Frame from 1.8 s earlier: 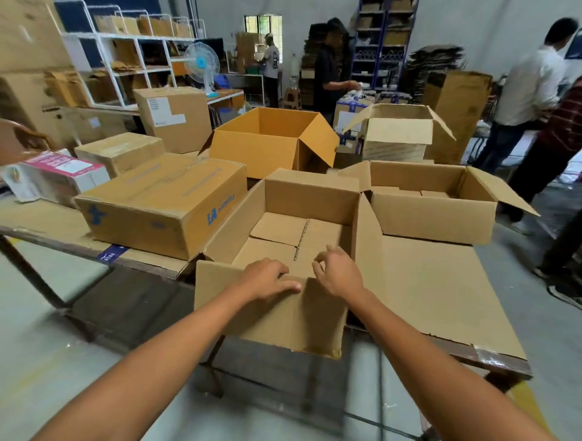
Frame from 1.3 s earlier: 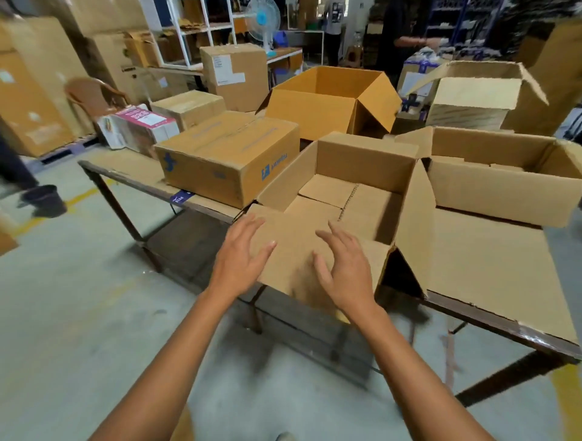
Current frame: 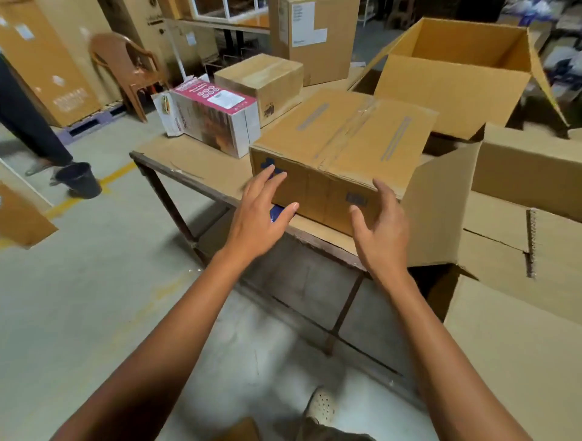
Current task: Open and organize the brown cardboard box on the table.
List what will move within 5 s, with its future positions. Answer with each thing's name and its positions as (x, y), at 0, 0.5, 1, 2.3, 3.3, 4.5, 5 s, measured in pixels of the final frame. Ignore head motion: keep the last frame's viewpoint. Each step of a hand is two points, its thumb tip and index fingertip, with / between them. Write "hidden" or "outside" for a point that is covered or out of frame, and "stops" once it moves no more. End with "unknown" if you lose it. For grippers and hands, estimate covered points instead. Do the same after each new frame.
brown cardboard box with blue logo: (344, 150) (343, 155) (336, 154) (306, 142) (311, 135) (308, 168) (294, 162)
left hand: (295, 203)/(284, 175) (300, 139)/(289, 127) (290, 134)/(278, 126) (298, 95)/(320, 112) (245, 81)/(255, 93) (277, 131)/(286, 119) (263, 104)/(267, 77)
right hand: (355, 205)/(375, 179) (390, 179)/(389, 186) (392, 183)/(364, 190) (349, 193)/(335, 195) (279, 47)/(300, 52) (310, 149)/(341, 139) (310, 126)/(338, 87)

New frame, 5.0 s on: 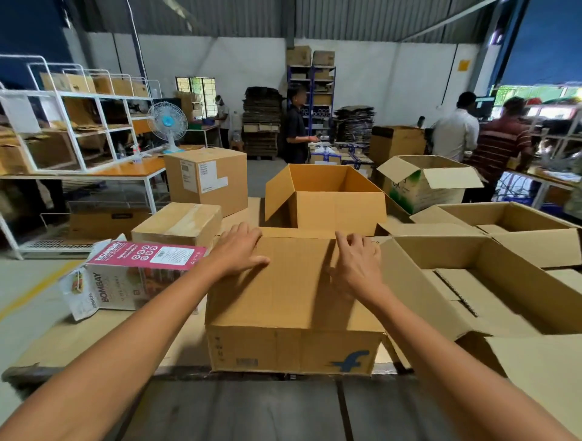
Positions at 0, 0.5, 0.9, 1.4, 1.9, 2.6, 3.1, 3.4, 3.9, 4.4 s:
brown cardboard box with blue logo: (296, 300) (302, 321) (299, 339) (299, 321) (293, 304) (295, 285) (295, 246) (293, 261) (297, 273) (296, 299)
left hand: (271, 258)/(260, 234) (248, 330)/(257, 322) (243, 438)/(254, 373) (264, 337)/(260, 325) (268, 268)/(268, 255) (271, 243)/(271, 237) (273, 193)/(263, 173) (270, 224)/(261, 217) (274, 226)/(260, 232) (261, 247)/(243, 238)
right hand: (326, 266)/(338, 232) (365, 330)/(364, 324) (350, 431)/(350, 410) (329, 351)/(334, 325) (317, 276)/(321, 262) (337, 241)/(333, 239) (327, 214)/(335, 186) (326, 230)/(330, 226) (328, 233)/(333, 239) (327, 255)/(334, 253)

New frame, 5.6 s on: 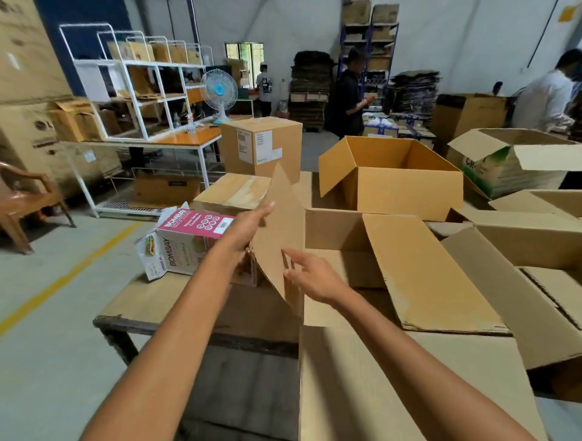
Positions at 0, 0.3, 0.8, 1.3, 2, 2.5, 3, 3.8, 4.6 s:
brown cardboard box with blue logo: (373, 291) (358, 282) (374, 271) (376, 287) (357, 293) (358, 288) (345, 288) (332, 285) (346, 292)
left hand: (277, 205)/(278, 216) (240, 262)/(233, 264) (260, 258)/(255, 265) (281, 278)/(285, 278) (294, 270)/(290, 262) (357, 260)/(336, 237) (486, 284)/(465, 296) (457, 286)/(445, 283) (387, 326)/(348, 297)
right hand: (284, 265)/(281, 247) (276, 288)/(294, 279) (306, 265)/(315, 248) (296, 289)/(298, 279) (358, 300)/(364, 286) (442, 234)/(437, 224) (550, 288)/(547, 289) (481, 313)/(469, 306) (430, 325)/(422, 322)

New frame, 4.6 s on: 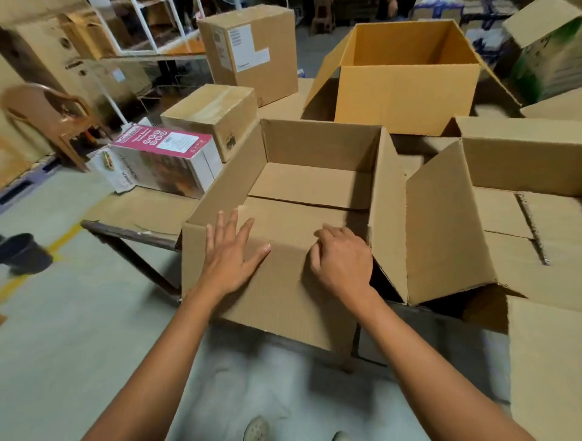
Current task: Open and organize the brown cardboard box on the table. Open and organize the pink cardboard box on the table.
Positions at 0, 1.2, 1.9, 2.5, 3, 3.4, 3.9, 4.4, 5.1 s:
brown cardboard box with blue logo: (296, 214) (326, 207) stops
pink printed Bombay box: (164, 161) (164, 161) (164, 161) (166, 159) (167, 155) (140, 153) (140, 151) (161, 159) (154, 154)
left hand: (267, 243)/(251, 215) (10, 339)/(7, 324) (81, 152)/(69, 136) (129, 137)/(135, 133) (134, 135)/(142, 130) (123, 99)/(134, 90) (124, 101)/(134, 105) (129, 99)/(140, 103) (117, 85)/(116, 91)
right hand: (318, 246)/(320, 243) (58, 316)/(72, 287) (101, 148)/(115, 131) (118, 155)/(133, 126) (123, 139)/(137, 112) (113, 107)/(118, 95) (98, 81)/(125, 94) (147, 57)/(139, 59) (154, 119)/(163, 101)

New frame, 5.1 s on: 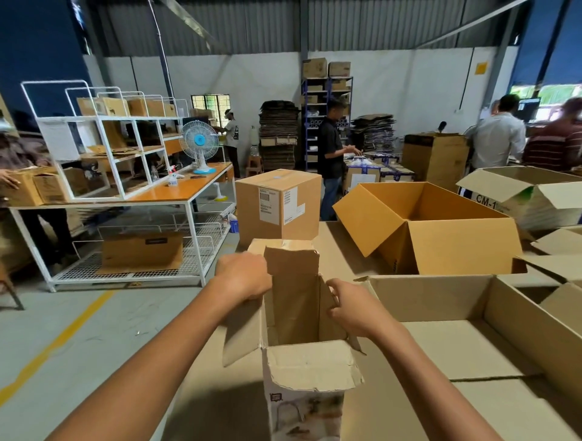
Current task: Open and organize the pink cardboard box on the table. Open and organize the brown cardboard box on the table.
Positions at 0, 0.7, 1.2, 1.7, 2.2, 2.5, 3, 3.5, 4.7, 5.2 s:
pink printed Bombay box: (303, 355) (308, 353) (298, 356) (299, 353) (251, 307) stops
small taped brown cardboard box: (273, 246) (273, 246) (273, 246) (273, 246) (273, 246) (273, 246) (273, 246) (273, 246) (278, 282) (283, 283)
left hand: (266, 269)/(255, 275) (303, 264)/(299, 258) (265, 291)/(276, 269) (272, 285)/(273, 264) (147, 319)/(146, 284) (33, 412)/(42, 374) (32, 409)/(39, 380) (107, 315)/(115, 300) (289, 239)/(292, 243) (287, 242)/(286, 251)
right hand: (332, 309)/(326, 283) (349, 302)/(338, 282) (293, 341)/(302, 304) (290, 344)/(312, 285) (138, 373)/(200, 310) outside/(89, 396) (51, 416)/(93, 375) (118, 323)/(147, 305) (273, 272)/(299, 296) (264, 267)/(287, 281)

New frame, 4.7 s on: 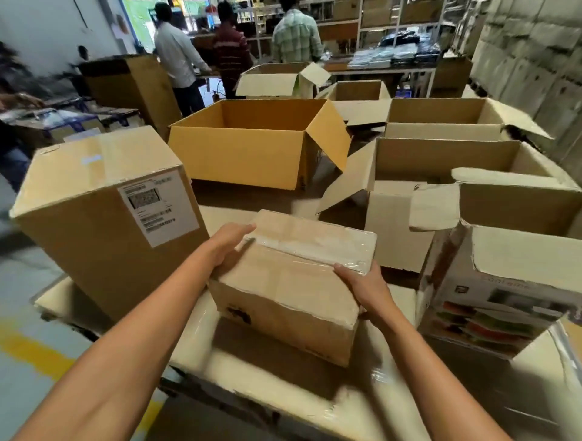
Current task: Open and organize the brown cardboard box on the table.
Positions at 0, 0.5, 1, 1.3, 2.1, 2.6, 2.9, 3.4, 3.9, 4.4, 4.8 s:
small taped brown cardboard box: (293, 282) (289, 277) (288, 282) (281, 295) (287, 297) (286, 325) (284, 333) (275, 328) (281, 328) (294, 325) (290, 323)
left hand: (256, 225)/(247, 232) (256, 231)/(252, 246) (195, 241)/(228, 253) (200, 218)/(224, 229) (243, 223)/(237, 222) (234, 307)/(229, 311) (239, 309)/(235, 304) (268, 297)/(271, 281) (234, 285)/(229, 269) (227, 292)/(238, 274) (217, 294)/(233, 268)
right hand: (333, 264)/(365, 256) (331, 267)/(350, 255) (343, 301)/(383, 267) (363, 285)/(392, 268) (337, 263)/(388, 236) (330, 338)/(356, 348) (315, 336)/(361, 346) (301, 331)/(352, 319) (355, 299)/(361, 308) (490, 369)/(475, 350) (473, 386)/(453, 396)

